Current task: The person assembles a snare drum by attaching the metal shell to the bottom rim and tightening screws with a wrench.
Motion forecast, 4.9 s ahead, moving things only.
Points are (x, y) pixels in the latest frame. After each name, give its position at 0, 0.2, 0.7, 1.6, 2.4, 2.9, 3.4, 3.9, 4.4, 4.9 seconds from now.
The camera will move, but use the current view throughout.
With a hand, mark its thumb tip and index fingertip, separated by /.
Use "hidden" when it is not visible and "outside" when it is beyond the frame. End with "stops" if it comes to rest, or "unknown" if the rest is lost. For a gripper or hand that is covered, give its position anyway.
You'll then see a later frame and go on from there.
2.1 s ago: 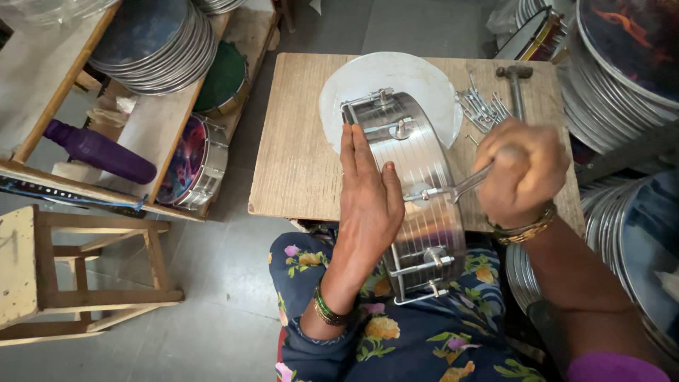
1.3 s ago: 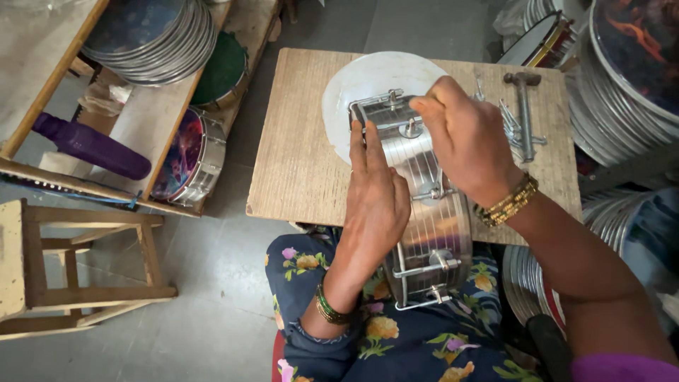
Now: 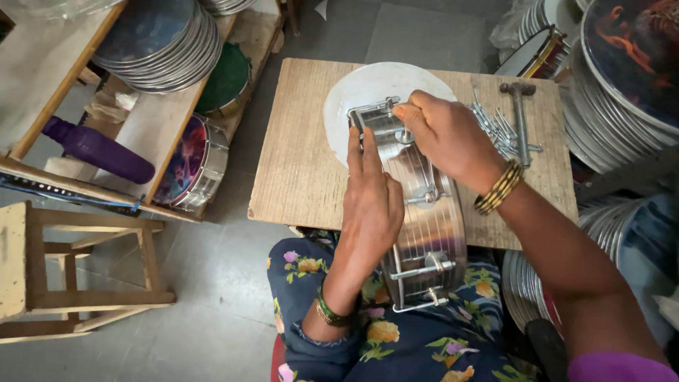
chrome snare drum: (411, 205) (413, 209) (411, 199) (412, 206) (416, 209) (410, 209) (420, 199) (423, 195) (428, 209) (428, 198)
metal wrench with handle: (430, 164) (457, 156) (442, 173) (449, 190) (439, 163) (449, 170) (475, 205) (474, 200) (487, 185) (482, 215)
left hand: (385, 178)/(363, 131) (386, 180)/(362, 132) (385, 177)/(362, 128) (386, 177)/(364, 130) (388, 177)/(365, 132) (384, 187)/(364, 137) (415, 188)/(394, 135) (415, 185)/(399, 131) (414, 185)/(398, 134) (416, 184)/(410, 128)
right hand: (399, 113)/(417, 123) (457, 73)/(458, 97) (435, 129)/(443, 133) (460, 159)/(462, 162) (422, 102)/(424, 118) (460, 111)/(455, 122) (494, 195)/(495, 177) (492, 156)/(484, 163) (511, 120)/(498, 133) (504, 218)/(509, 204)

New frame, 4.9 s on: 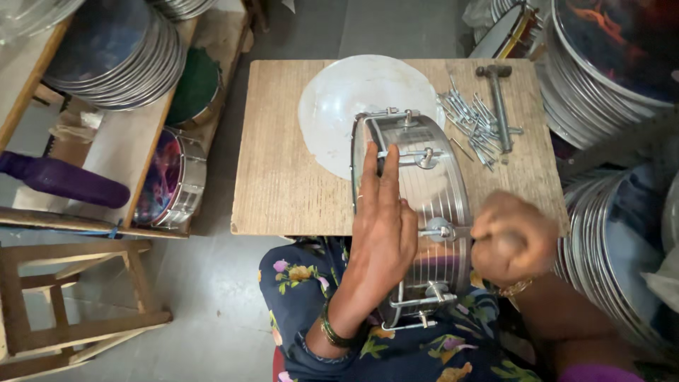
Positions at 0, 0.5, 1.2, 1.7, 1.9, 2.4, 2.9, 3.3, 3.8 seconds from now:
chrome snare drum: (415, 219) (418, 216) (410, 220) (413, 214) (415, 221) (412, 216) (413, 210) (411, 216) (405, 209)
metal wrench with handle: (473, 233) (451, 201) (464, 232) (450, 196) (450, 196) (460, 227) (453, 204) (451, 191) (448, 219)
left hand: (402, 203)/(390, 146) (398, 199)/(386, 140) (386, 193)/(374, 138) (394, 197)/(385, 139) (393, 195)/(381, 136) (386, 193)/(373, 135) (390, 195)/(378, 137) (383, 188)/(370, 131) (379, 184)/(368, 129)
right hand: (497, 237)/(501, 220) (444, 144)/(448, 155) (472, 234)/(480, 229) (452, 135)/(449, 149) (450, 135)/(445, 149) (466, 237)/(474, 230) (467, 153)/(464, 157) (465, 132)/(456, 134) (479, 249)/(483, 223)

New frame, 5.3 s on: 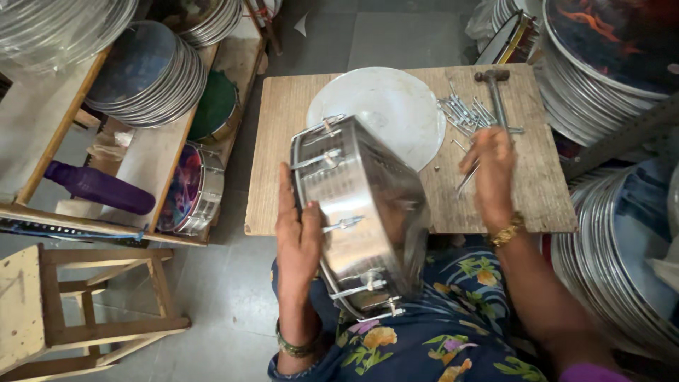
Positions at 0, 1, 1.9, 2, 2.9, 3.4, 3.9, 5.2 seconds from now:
chrome snare drum: (359, 216) (373, 209) (382, 187) (383, 187) (382, 186) (387, 188) stops
metal wrench with handle: (470, 176) hidden (480, 143) (489, 146) (418, 180) (412, 138) (416, 169) (431, 161)
left hand: (313, 205)/(285, 163) (330, 251)/(293, 214) (360, 220)/(335, 185) (360, 220)/(338, 183) (372, 220)/(349, 180) (372, 217)/(350, 178) (371, 219)/(353, 178) (369, 223)/(340, 185)
right hand: (485, 134)/(476, 141) (407, 177)/(401, 182) (488, 105)/(482, 111) (518, 110)/(502, 118) (421, 185)/(427, 167) (407, 89)/(398, 88) (426, 158)/(431, 147) (440, 142)/(446, 124)

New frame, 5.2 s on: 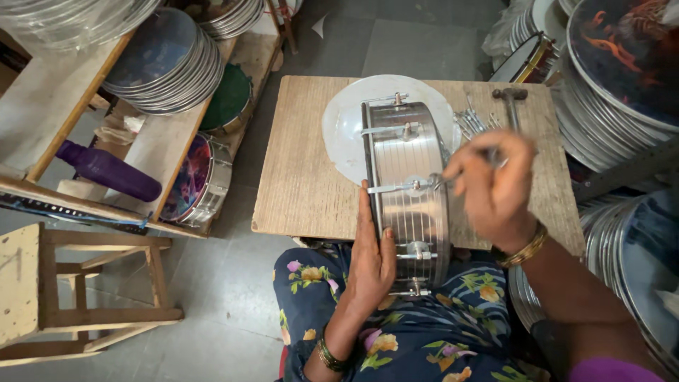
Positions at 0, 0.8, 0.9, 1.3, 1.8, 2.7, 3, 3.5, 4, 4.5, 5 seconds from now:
metal wrench with handle: (458, 173) (433, 191) (432, 181) (454, 182) (436, 156) (453, 185) (434, 167) (432, 188) (449, 171) (436, 156) (431, 162)
right hand: (469, 154)/(477, 137) (438, 188)/(441, 180) (437, 153)/(441, 137) (470, 163)/(475, 151) (443, 117)/(441, 102) (469, 166)/(474, 152) (431, 132)/(427, 115) (439, 180)/(439, 169) (468, 144)/(467, 122) (432, 117)/(423, 106) (424, 126)/(420, 114)

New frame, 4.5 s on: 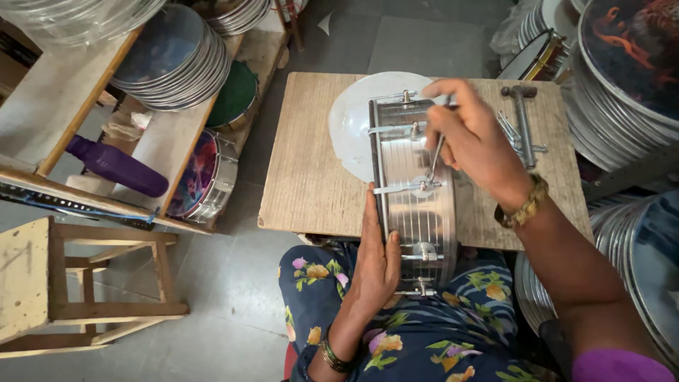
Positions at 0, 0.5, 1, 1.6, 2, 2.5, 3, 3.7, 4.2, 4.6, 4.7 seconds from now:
chrome snare drum: (414, 196) (414, 195) (414, 196) (411, 196) (415, 194) (413, 195) (411, 196) (417, 207) (427, 207) stops
metal wrench with handle: (438, 151) (434, 157) (434, 179) (427, 178) (439, 159) (432, 153) (432, 164) (436, 186) (483, 211) (462, 228) (461, 225)
left hand: (392, 232)/(368, 190) (390, 233)/(367, 191) (392, 233)/(368, 192) (390, 236)/(365, 194) (393, 232)/(368, 190) (391, 232)/(367, 192) (391, 233)/(366, 194) (398, 187)/(359, 146) (410, 189)/(393, 144) (411, 199)/(371, 154) (411, 198)/(375, 153)
right hand: (434, 111)/(426, 100) (426, 121)/(423, 108) (434, 161)/(432, 144) (427, 167)/(426, 146) (439, 123)/(431, 102) (419, 119)/(408, 106) (427, 127)/(421, 111) (425, 149)/(416, 137) (504, 189)/(506, 168) (473, 235)/(477, 234) (476, 208)/(474, 192)

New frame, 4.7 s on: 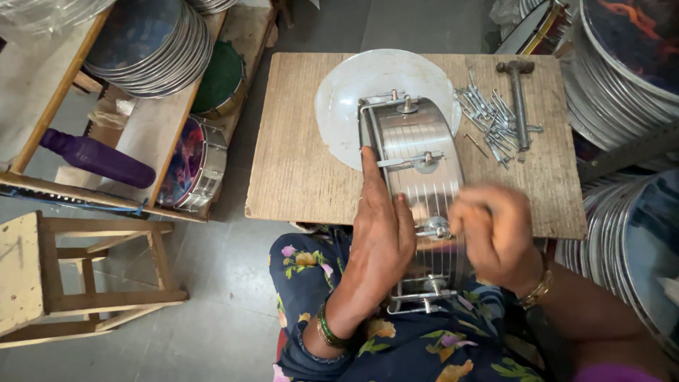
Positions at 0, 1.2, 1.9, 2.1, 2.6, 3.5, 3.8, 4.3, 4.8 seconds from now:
metal wrench with handle: (452, 225) (455, 219) (452, 239) (456, 236) (466, 238) (454, 216) (458, 233) (464, 227) (474, 236)
left hand: (400, 196)/(360, 149) (403, 206)/(372, 159) (397, 201)/(367, 153) (401, 211)/(374, 159) (390, 202)/(364, 157) (399, 199)/(370, 154) (395, 193)/(365, 148) (408, 205)/(381, 153) (398, 197)/(370, 151)
right hand: (468, 206)/(466, 189) (457, 194)/(447, 175) (464, 242)/(463, 243) (467, 215)/(462, 195) (511, 230)/(524, 213) (462, 183)/(453, 162) (473, 246)/(483, 250) (474, 193)/(470, 175) (510, 223)/(510, 220)

